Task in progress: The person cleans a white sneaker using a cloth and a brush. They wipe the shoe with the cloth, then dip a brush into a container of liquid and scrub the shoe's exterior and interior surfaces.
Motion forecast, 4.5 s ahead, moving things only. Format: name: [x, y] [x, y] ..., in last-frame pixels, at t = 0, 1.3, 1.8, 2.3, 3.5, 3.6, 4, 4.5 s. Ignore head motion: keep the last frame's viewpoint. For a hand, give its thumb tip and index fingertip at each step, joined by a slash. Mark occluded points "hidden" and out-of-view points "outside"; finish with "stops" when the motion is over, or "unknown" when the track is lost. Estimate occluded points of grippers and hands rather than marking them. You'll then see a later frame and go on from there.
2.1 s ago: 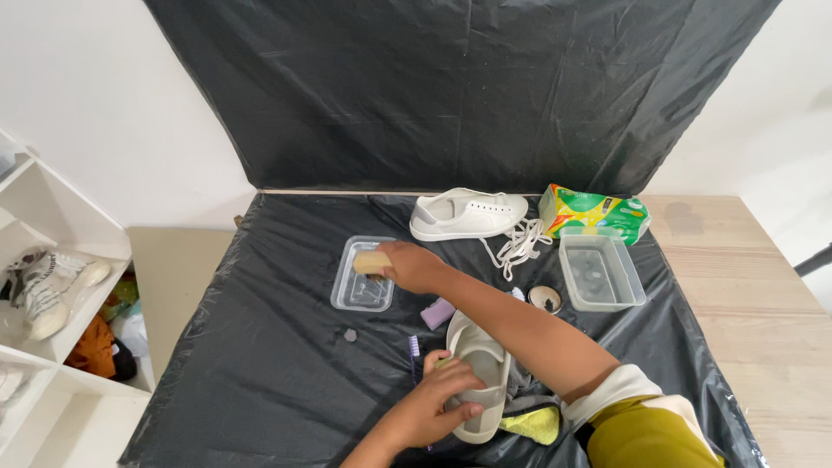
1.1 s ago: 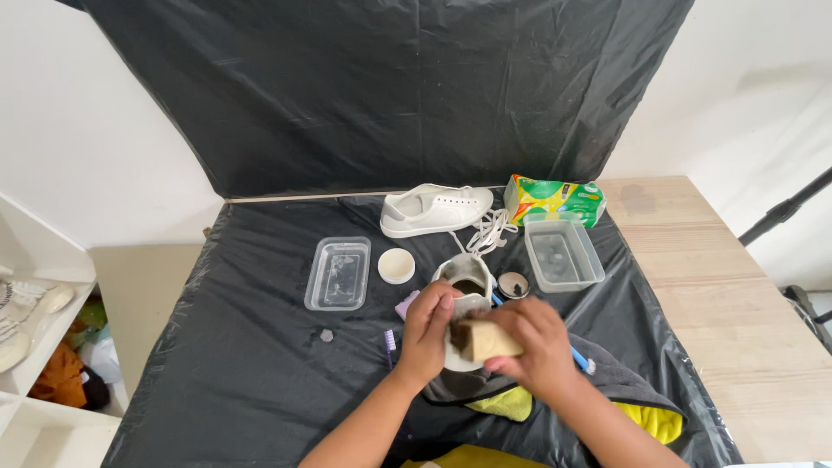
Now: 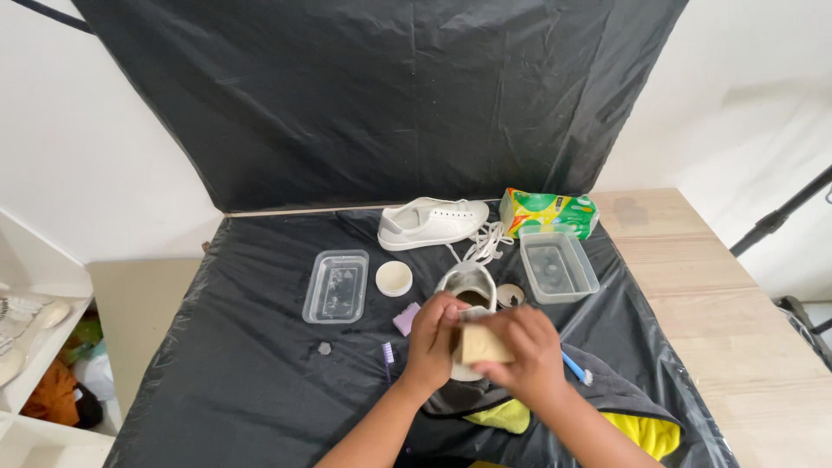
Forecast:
wooden scrub brush: [482, 343] [478, 367] [501, 342] [489, 344] [474, 377] [504, 350] [513, 315] [503, 307]
white sneaker with grey heel: [467, 309] [468, 319] [459, 328] stops
left hand: [454, 314]/[471, 325] [458, 335]/[472, 346] [419, 389]/[472, 344] [405, 388]/[472, 325] [391, 373]/[462, 329] [387, 373]/[461, 328] [356, 365]/[440, 335] [344, 360]/[426, 335]
right hand: [483, 373]/[488, 325] [479, 395]/[488, 343] [494, 373]/[498, 332] [482, 377]/[493, 327] [476, 399]/[486, 343] [494, 388]/[496, 340] [517, 344]/[514, 316] [508, 335]/[504, 309]

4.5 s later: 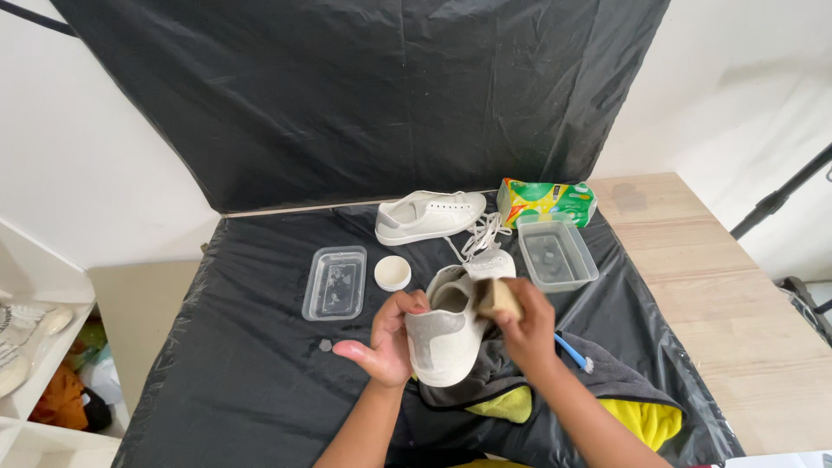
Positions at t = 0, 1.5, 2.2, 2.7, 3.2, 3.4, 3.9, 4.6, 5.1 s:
wooden scrub brush: [497, 299] [534, 239] [499, 311] [472, 311] [482, 286] [493, 313] [496, 313] [467, 312] [474, 301]
white sneaker with grey heel: [455, 320] [486, 304] [460, 317] [457, 320] [456, 317] [453, 310] [454, 313] [448, 319] [447, 310]
left hand: [336, 360]/[419, 330] [484, 341]/[478, 287] [461, 323]/[479, 259] [464, 310]/[477, 256] [443, 313]/[469, 252] [431, 312]/[462, 249] [437, 317]/[463, 256] [421, 321]/[464, 256] [416, 305]/[456, 240]
right hand: [502, 327]/[498, 301] [537, 256]/[536, 239] [490, 336]/[513, 298] [469, 331]/[495, 294] [473, 310]/[497, 276] [480, 340]/[497, 301] [481, 338]/[499, 299] [456, 334]/[481, 294] [467, 332]/[485, 292]

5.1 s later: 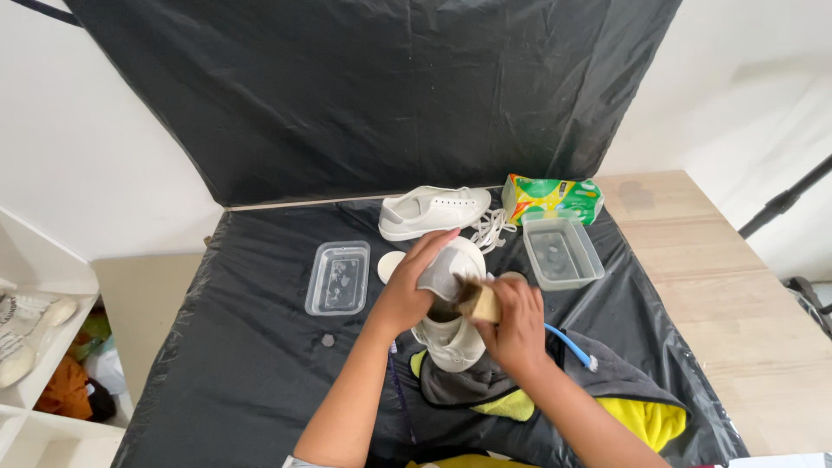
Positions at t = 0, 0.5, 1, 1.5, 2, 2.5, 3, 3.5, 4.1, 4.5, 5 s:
wooden scrub brush: [478, 300] [483, 285] [454, 342] [455, 328] [473, 293] [466, 311] [475, 273] [483, 273] [493, 310] [474, 308] [485, 275]
white sneaker with grey heel: [451, 309] [456, 302] [450, 291] [450, 291] [450, 301] [451, 295] [446, 306] [450, 309] [450, 309] [459, 323] [464, 325]
left hand: [420, 303]/[461, 238] [424, 293]/[462, 228] [421, 278]/[454, 224] [424, 277]/[455, 223] [422, 277]/[454, 223] [428, 278]/[461, 226] [426, 292]/[461, 237] [426, 297]/[462, 243] [425, 304]/[463, 245] [456, 299]/[484, 253] [454, 305]/[479, 255]
right hand: [472, 331]/[490, 291] [476, 312]/[491, 282] [481, 335]/[457, 327] [483, 331]/[459, 321] [480, 321]/[468, 300] [481, 324]/[465, 308] [474, 296]/[492, 268] [476, 305]/[503, 269] [486, 330]/[509, 288] [470, 327]/[483, 278] [479, 306]/[489, 256]

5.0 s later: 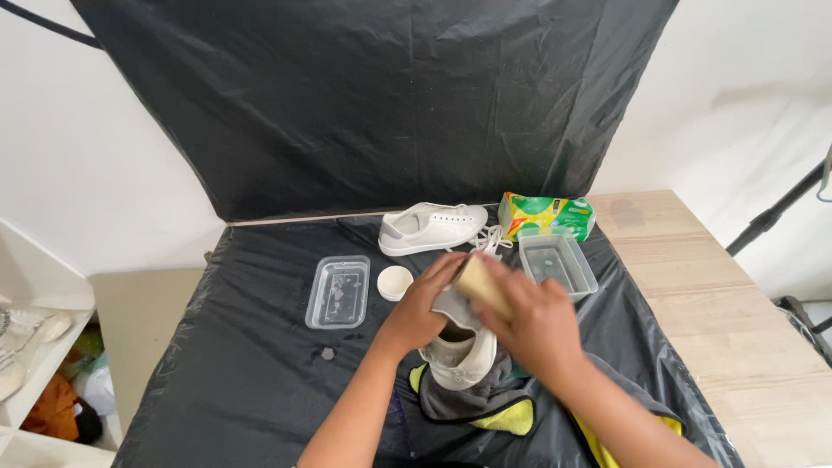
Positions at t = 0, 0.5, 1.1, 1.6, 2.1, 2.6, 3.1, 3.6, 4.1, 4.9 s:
wooden scrub brush: [480, 285] [474, 350] [463, 359] [458, 330] [461, 348] [460, 355] [473, 313] [475, 297] [479, 308] [499, 273]
white sneaker with grey heel: [460, 333] [449, 314] [447, 305] [450, 306] [453, 305] [455, 303] [455, 308] [452, 311] [454, 315] [460, 331]
left hand: [451, 314]/[473, 266] [422, 304]/[457, 247] [421, 286]/[449, 235] [433, 280]/[457, 236] [438, 277]/[458, 234] [444, 275]/[461, 233] [439, 278]/[460, 233] [436, 278]/[462, 237] [436, 287]/[467, 243] [441, 324]/[471, 261]
right hand: [475, 315]/[483, 266] [469, 370]/[489, 329] [478, 369]/[460, 345] [488, 343]/[444, 332] [486, 352]/[457, 341] [484, 359]/[455, 350] [486, 328]/[467, 313] [487, 311]/[474, 287] [482, 326]/[479, 297] [485, 309]/[493, 269]

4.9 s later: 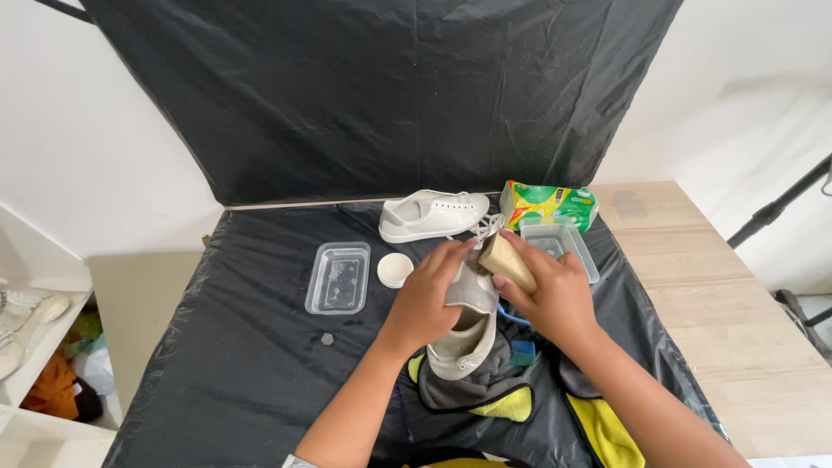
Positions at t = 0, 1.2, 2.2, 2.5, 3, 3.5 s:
wooden scrub brush: [504, 263] [509, 302] [481, 312] [481, 300] [478, 312] [483, 291]
white sneaker with grey heel: [464, 320] [466, 326] [455, 327] [459, 324] [458, 337] [461, 326]
left hand: [445, 313]/[477, 250] [479, 317]/[487, 259] [466, 309]/[469, 257] stops
right hand: [489, 299]/[498, 258] [512, 326]/[512, 275] [479, 328]/[490, 279] [487, 321]/[493, 270] [485, 332]/[488, 280] [483, 317]/[491, 270]

